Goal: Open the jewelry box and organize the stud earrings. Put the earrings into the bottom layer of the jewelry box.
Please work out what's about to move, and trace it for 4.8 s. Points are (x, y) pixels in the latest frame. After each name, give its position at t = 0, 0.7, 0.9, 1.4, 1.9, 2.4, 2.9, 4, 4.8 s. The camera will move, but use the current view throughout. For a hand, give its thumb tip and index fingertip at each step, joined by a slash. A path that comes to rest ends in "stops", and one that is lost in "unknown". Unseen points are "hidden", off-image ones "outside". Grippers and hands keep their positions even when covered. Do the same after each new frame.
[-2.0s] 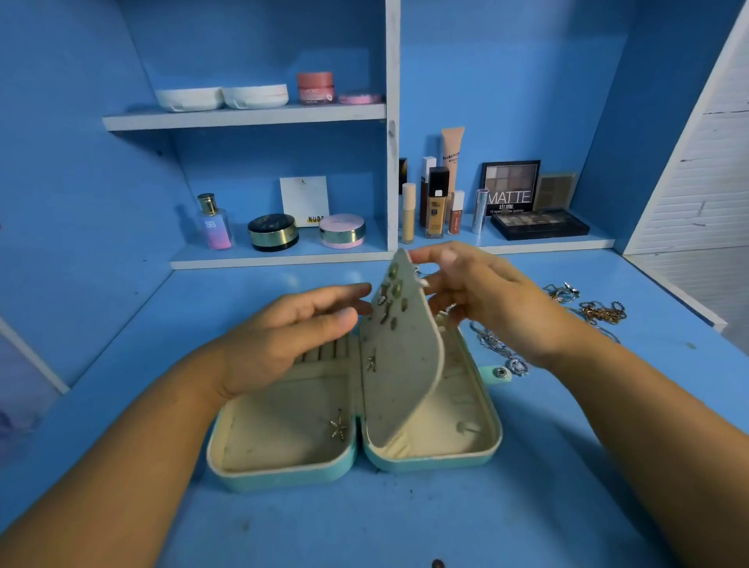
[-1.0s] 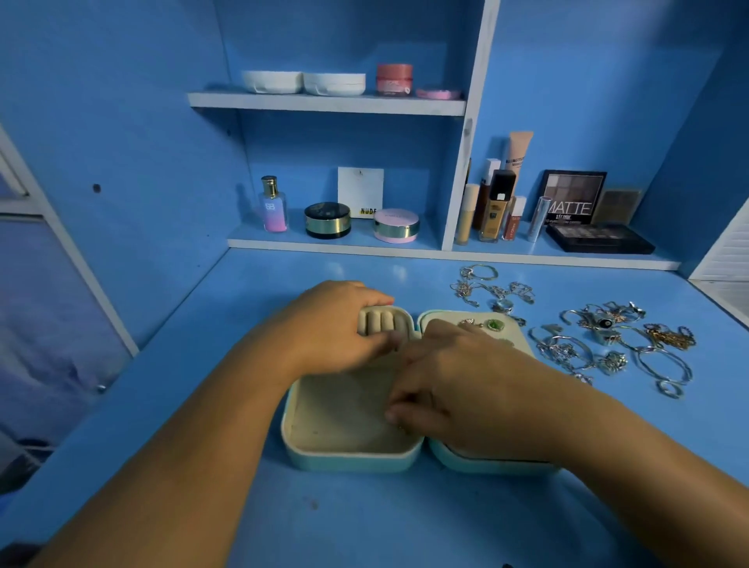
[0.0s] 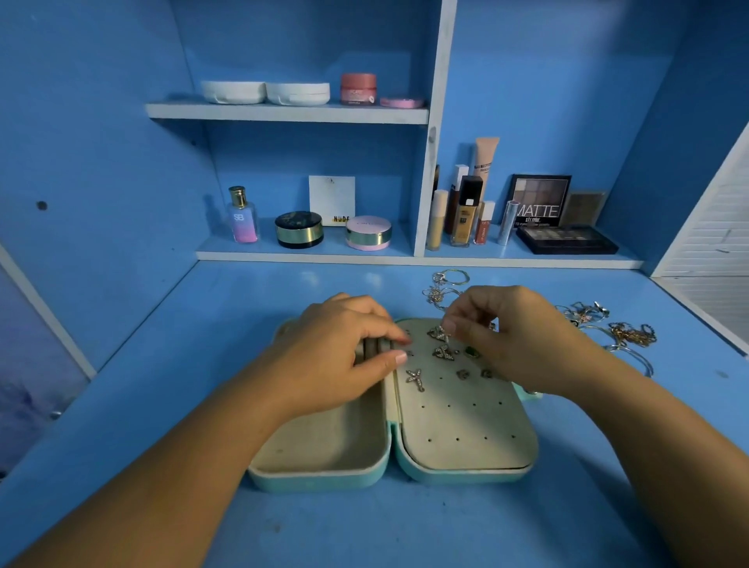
cream perforated earring panel: (461, 398) (461, 398) (461, 398) (461, 398) (463, 388) (458, 359) (449, 363) (442, 354) (444, 352)
silver starfish stud earring: (442, 331) (440, 376) (443, 378) (440, 378) (442, 372) (428, 355) hidden hidden hidden
left hand: (407, 348)/(412, 336) (413, 365)/(422, 333) (412, 364)/(421, 332) (413, 367)/(421, 332) (442, 400)/(453, 369) (497, 500)/(438, 344) (453, 451)/(434, 354) (445, 449)/(422, 354) (440, 447)/(420, 357)
right hand: (443, 319)/(447, 329) (434, 359)/(436, 371) (435, 357)/(445, 379) (433, 352)/(433, 330) (477, 292)/(463, 307) (465, 293)/(445, 253) (488, 355)/(483, 354) (530, 318)/(538, 327) (530, 320)/(537, 329)

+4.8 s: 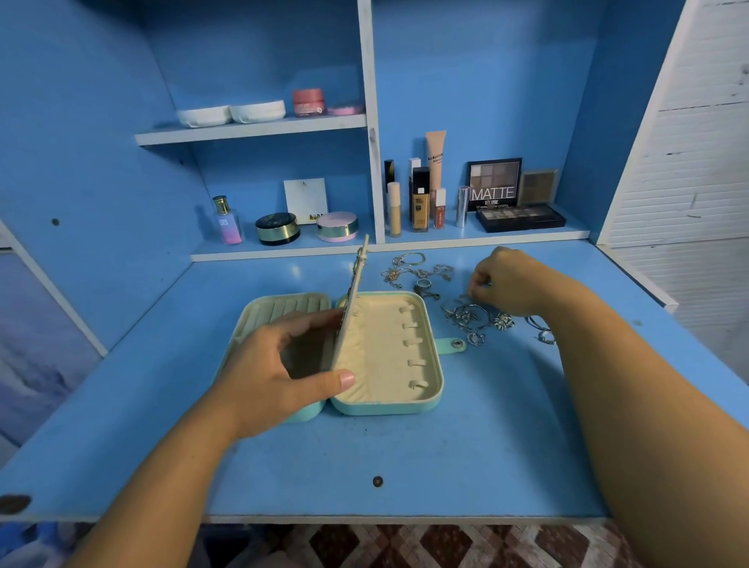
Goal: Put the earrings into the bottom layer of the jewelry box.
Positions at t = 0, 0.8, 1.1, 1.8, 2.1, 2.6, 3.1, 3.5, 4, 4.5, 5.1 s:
left hand: (348, 379)/(347, 318) (349, 380)/(349, 318) (349, 380)/(348, 319) (352, 380)/(351, 316) (351, 380)/(350, 312) (352, 380)/(351, 306) (352, 379)/(350, 303) (351, 383)/(350, 305) (353, 382)/(351, 309) stops
right hand: (468, 289)/(476, 296) (434, 284)/(440, 286) (435, 287)/(442, 291) (478, 250)/(462, 256) (513, 246)/(494, 249) (488, 262)/(473, 266) (441, 281)/(450, 280) (481, 263)/(475, 267) (503, 283)/(498, 283) (482, 293)/(489, 297) (485, 291)/(488, 295)

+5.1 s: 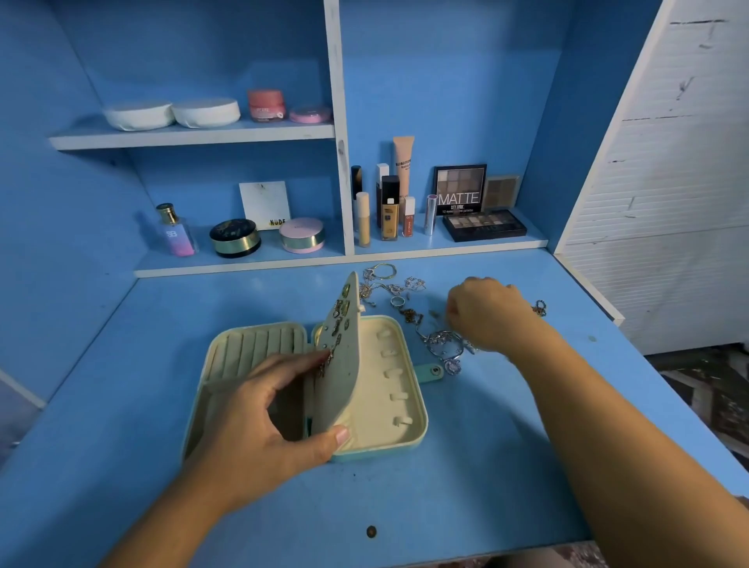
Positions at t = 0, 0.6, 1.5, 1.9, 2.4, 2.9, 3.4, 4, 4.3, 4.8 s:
cream perforated earring panel: (338, 355) (340, 354) (339, 354) (339, 354) (340, 354) (333, 352) (328, 351) (310, 352) (312, 352) (316, 349)
left hand: (344, 443)/(335, 355) (343, 440)/(335, 355) (342, 443)/(333, 354) (342, 443)/(332, 355) (343, 440)/(331, 352) (337, 437)/(329, 352) (333, 436)/(324, 352) (323, 435)/(316, 359) stops
right hand: (458, 310)/(460, 314) (503, 297)/(508, 309) (465, 288)/(467, 290) (464, 288)/(471, 292) (412, 320)/(410, 328) (389, 339)/(385, 335) (371, 359)/(374, 357) (367, 355)/(368, 356) (332, 347)/(332, 354) (327, 348)/(330, 359)

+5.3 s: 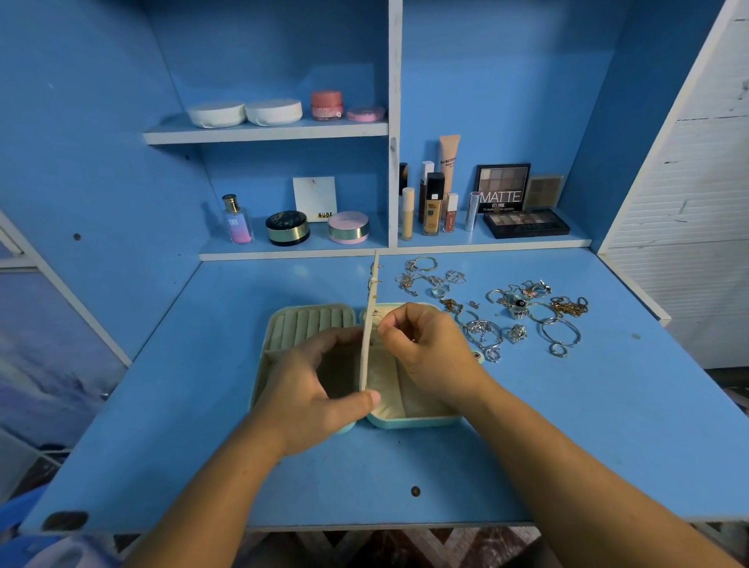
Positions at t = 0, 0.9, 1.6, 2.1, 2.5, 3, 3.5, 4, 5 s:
cream perforated earring panel: (370, 324) (382, 327) (410, 361) (410, 361) (410, 361) (378, 328) (351, 325) (355, 325) (361, 324)
left hand: (378, 396)/(371, 337) (384, 399)/(377, 336) (410, 408)/(388, 347) (414, 412)/(385, 344) (428, 406)/(381, 308) (417, 404)/(378, 318) (385, 399)/(379, 336) (385, 401)/(379, 334) (404, 404)/(388, 323)
right hand: (378, 324)/(380, 336) (385, 327)/(384, 336) (434, 381)/(448, 325) (439, 377)/(447, 333) (438, 378)/(444, 339) (422, 315)/(394, 272) (389, 326)/(381, 324) (378, 320)/(376, 326) (486, 293)/(487, 294)

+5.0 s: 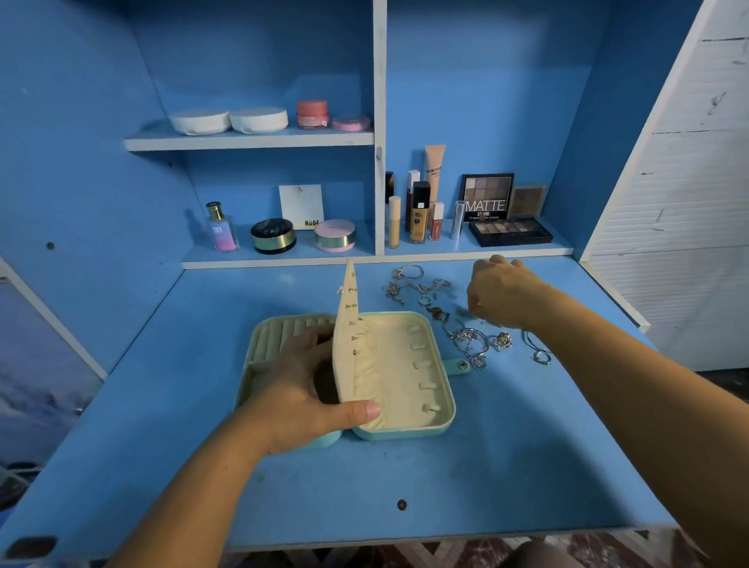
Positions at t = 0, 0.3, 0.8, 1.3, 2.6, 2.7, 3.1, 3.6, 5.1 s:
right hand: (472, 301)/(473, 302) (459, 302)/(456, 301) (446, 323)/(447, 324) (463, 329)/(453, 327) (492, 293)/(493, 295) (487, 291)/(492, 295) (487, 293)/(492, 297) (484, 288)/(500, 282) (398, 346)/(401, 351)

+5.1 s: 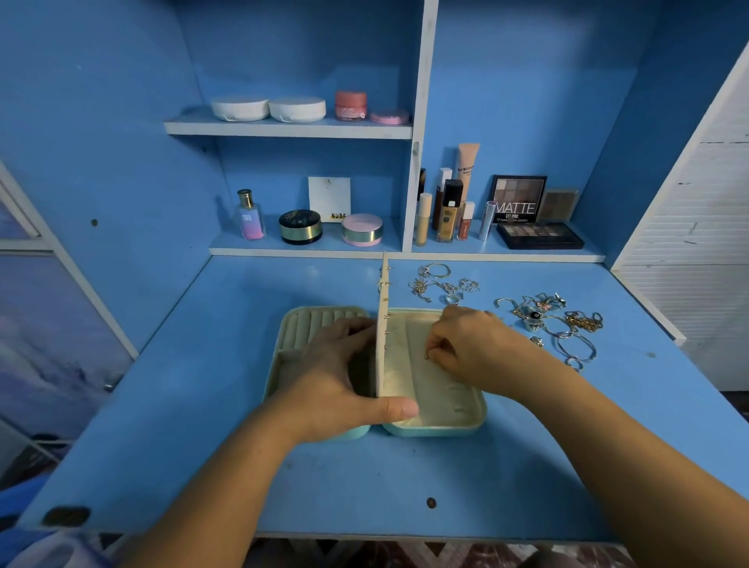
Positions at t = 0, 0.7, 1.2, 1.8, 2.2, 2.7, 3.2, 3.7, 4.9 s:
right hand: (427, 343)/(430, 349) (424, 340)/(429, 341) (422, 319)/(419, 330) (400, 319)/(395, 334) (400, 319)/(395, 337) (391, 316)/(389, 336) (396, 317)/(394, 338) (398, 316)/(394, 336) (390, 317)/(392, 339)

